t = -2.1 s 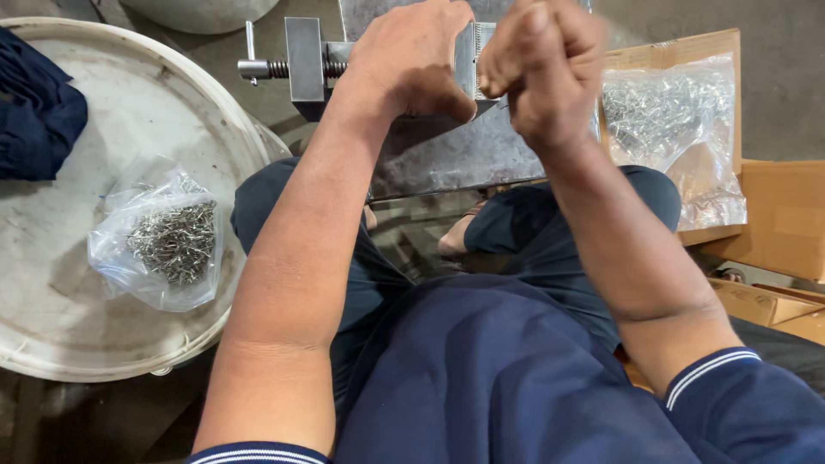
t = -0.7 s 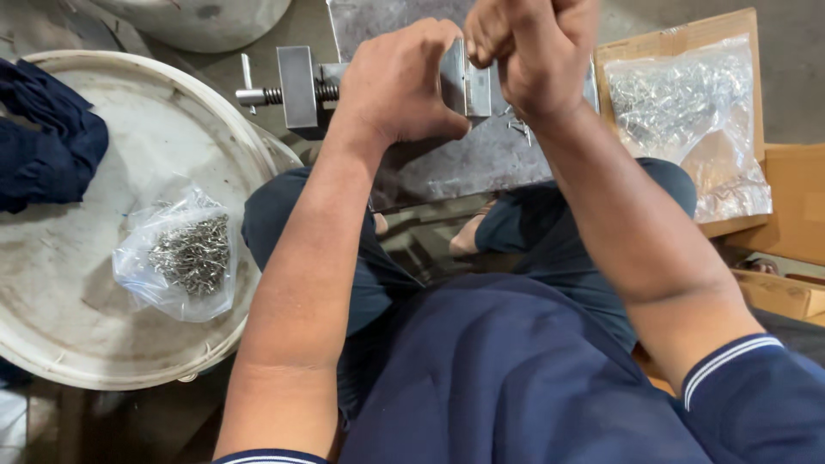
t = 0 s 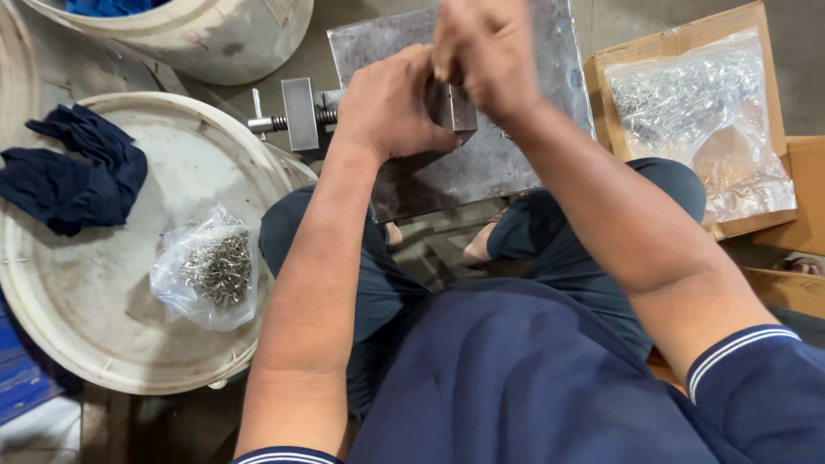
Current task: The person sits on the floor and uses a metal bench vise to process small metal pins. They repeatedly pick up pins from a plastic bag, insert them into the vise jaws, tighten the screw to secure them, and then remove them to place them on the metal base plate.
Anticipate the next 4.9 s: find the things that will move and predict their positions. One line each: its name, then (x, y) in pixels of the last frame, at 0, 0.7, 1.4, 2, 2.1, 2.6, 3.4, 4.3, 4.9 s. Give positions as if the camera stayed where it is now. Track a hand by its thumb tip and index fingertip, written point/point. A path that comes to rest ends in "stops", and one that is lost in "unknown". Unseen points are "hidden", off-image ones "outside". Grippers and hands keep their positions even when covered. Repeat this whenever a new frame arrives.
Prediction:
brass bar: (445, 71) (504, 31) (407, 51) (390, 55) (405, 40) stops
steel screw vise: (367, 113) (376, 118) (376, 123) (342, 119) (364, 120) (370, 93) (374, 121) (355, 114) (356, 103)
left hand: (453, 138)/(437, 70) (478, 112)/(444, 66) (444, 64)/(409, 67) (380, 32)/(367, 14) (372, 29)/(362, 8) (288, 19)/outside (262, 116)/(270, 101) (264, 102)/(248, 81) (261, 91)/(251, 74)
right hand: outside/(458, 57) outside (425, 3)/(399, 18) (418, 115)/(418, 52) (419, 132)/(426, 52) (430, 134)/(445, 32) (429, 152)/(443, 55) (426, 140)/(445, 20) (425, 135)/(442, 23)

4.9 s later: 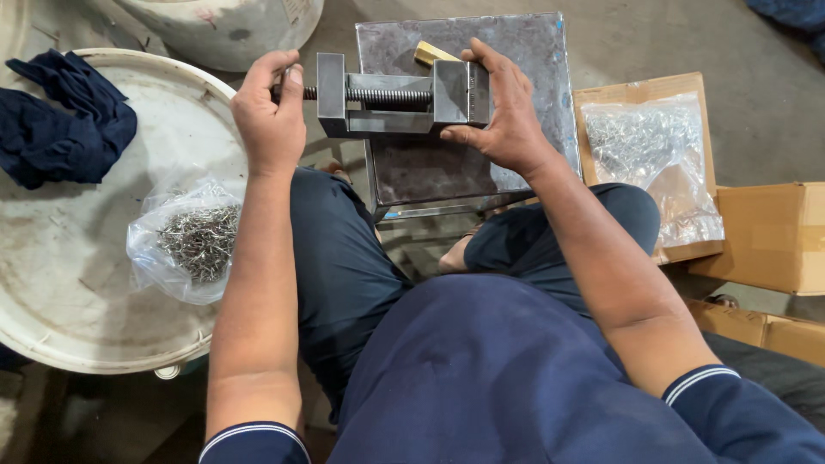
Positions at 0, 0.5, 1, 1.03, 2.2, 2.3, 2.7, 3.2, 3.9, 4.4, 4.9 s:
steel screw vise: (391, 95) (380, 101) (360, 98) (360, 99) (360, 99) (360, 99) (360, 99) (360, 99) (360, 99) (360, 99) (385, 90)
handful of bent metal pins: (469, 88) (469, 88) (431, 151) (431, 150) (447, 152) (421, 159) (318, 187) (187, 222) hidden hidden hidden
left hand: (295, 68)/(289, 50) (403, 127)/(452, 154) (385, 105)/(455, 130) (384, 104)/(456, 131) (448, 132)/(462, 135) (456, 131)/(468, 139) (443, 148)/(455, 158) (183, 217)/(184, 224) (174, 181)/(170, 194) (256, 60)/(276, 84) (250, 95)/(253, 85)
right hand: (443, 139)/(478, 41) (452, 148)/(467, 49) (443, 176)/(451, 88) (444, 179)/(450, 93) (505, 162)/(507, 133) (505, 164)/(506, 137) (519, 157)/(521, 136) (514, 146)/(515, 125) (526, 162)/(526, 142) (542, 129)/(537, 121) (525, 141)/(528, 129)

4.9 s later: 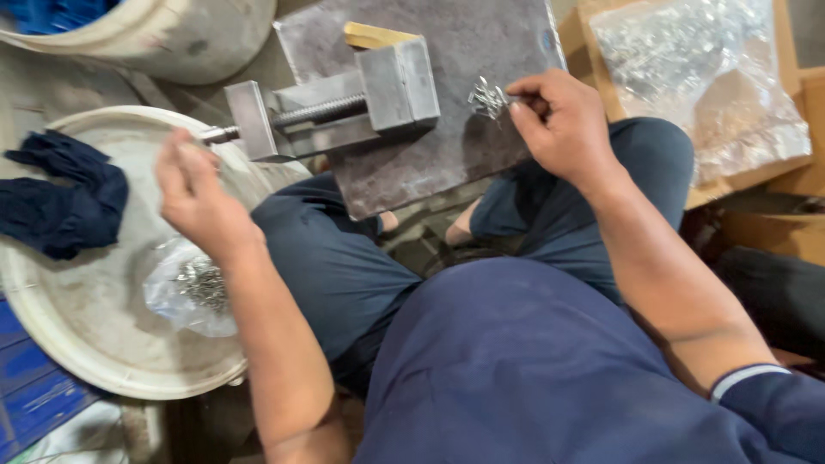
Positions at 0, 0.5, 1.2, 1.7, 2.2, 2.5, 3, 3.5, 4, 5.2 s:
small metal pin: hidden (506, 101) (513, 102) (475, 141) (463, 137) (426, 71) (427, 80) stops
small metal pin: hidden hidden hidden hidden hidden hidden hidden hidden (506, 108) (480, 140)
left hand: (195, 148)/(196, 133) (244, 156)/(237, 152) (242, 147)/(226, 121) (431, 165)/(426, 153) (432, 152)/(447, 172) (441, 155)/(450, 156) (445, 153)/(454, 149) (452, 153)/(458, 151) (470, 155)/(471, 140) (470, 152)/(472, 146)
right hand: (515, 108)/(517, 92) (513, 111)/(518, 106) (521, 110)/(527, 104) (493, 144)/(492, 150) (457, 130)/(460, 124) (422, 74)/(428, 69) (475, 74)/(469, 66) (514, 130)/(519, 114) (508, 115)/(517, 109) (491, 128)/(488, 134)

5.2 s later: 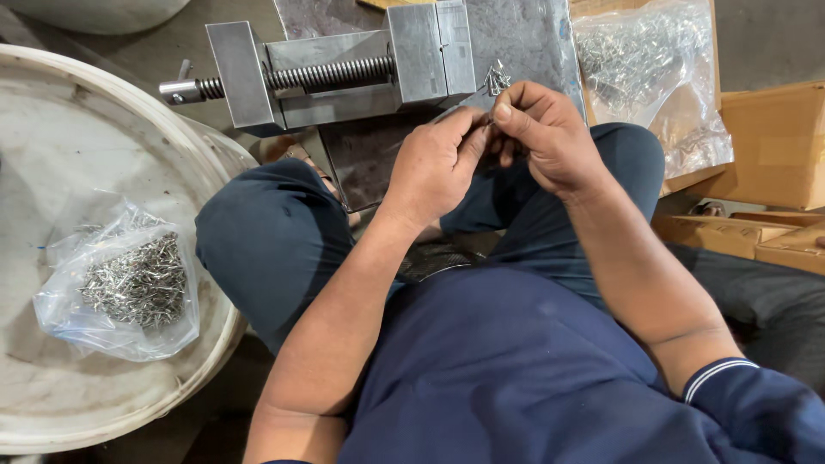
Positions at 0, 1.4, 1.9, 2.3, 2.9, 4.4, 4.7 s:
small metal pin: (491, 120) (473, 117) (434, 40) (433, 26) stops
left hand: (486, 131)/(486, 125) (467, 119)/(469, 140) (474, 122)/(470, 148) (476, 124)/(476, 147) (476, 126)/(477, 145) (476, 126)/(483, 136) (475, 125)/(482, 134)
right hand: (504, 107)/(496, 114) (487, 120)/(488, 110) (451, 38)/(457, 34) (445, 21)/(451, 18) (466, 31)/(457, 13) (441, 17)/(442, 11) (448, 17)/(449, 1)

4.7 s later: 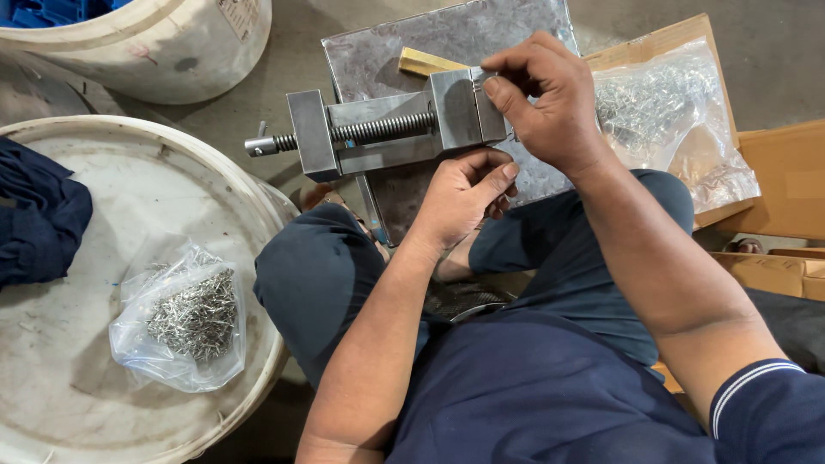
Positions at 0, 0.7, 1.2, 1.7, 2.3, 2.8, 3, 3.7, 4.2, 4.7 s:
small metal pin: hidden hidden (542, 137) (543, 151) (534, 157) (531, 170) (521, 175) (519, 105) (485, 79) (480, 82)
right hand: (492, 81)/(493, 69) (568, 140)/(573, 131) (543, 145)/(562, 138) (556, 154)/(558, 143) (543, 167)/(543, 155) (534, 174)/(544, 166) (530, 187)/(536, 179) (528, 106)/(532, 104) (495, 80)/(502, 79) (523, 83)/(515, 77)

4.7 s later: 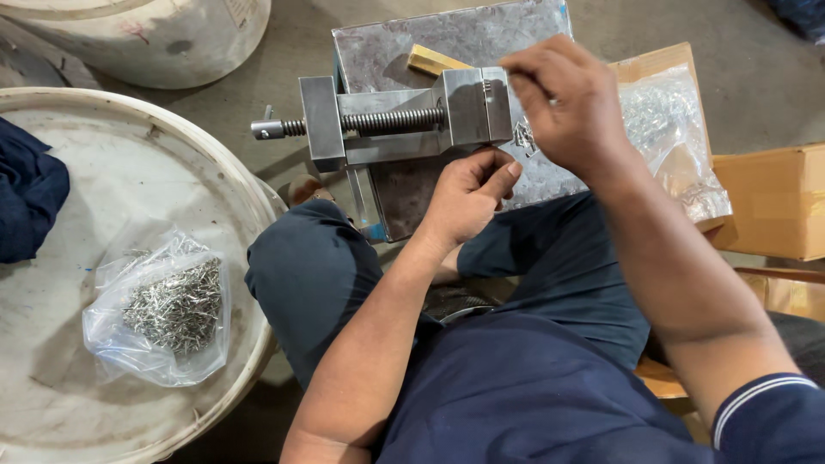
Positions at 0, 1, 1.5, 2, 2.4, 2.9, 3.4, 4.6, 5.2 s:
small metal pin: hidden hidden (522, 159) (518, 161) (508, 157) (516, 171) (483, 71) hidden (472, 73)
left hand: (518, 165)/(519, 174) (516, 162)/(514, 167) (521, 171)/(522, 153) (517, 168)/(517, 157) (504, 171)/(499, 167) (511, 174)/(508, 187) (509, 170)/(505, 189) (504, 167)/(507, 180) (513, 169)/(517, 173)
right hand: (524, 79)/(516, 72) (529, 155)/(540, 148) (541, 149)/(538, 152) (529, 157)/(529, 162) (521, 161)/(516, 151) (524, 166)/(521, 162) (485, 66)/(494, 64) (517, 168)/(512, 157) (518, 159)/(513, 146)

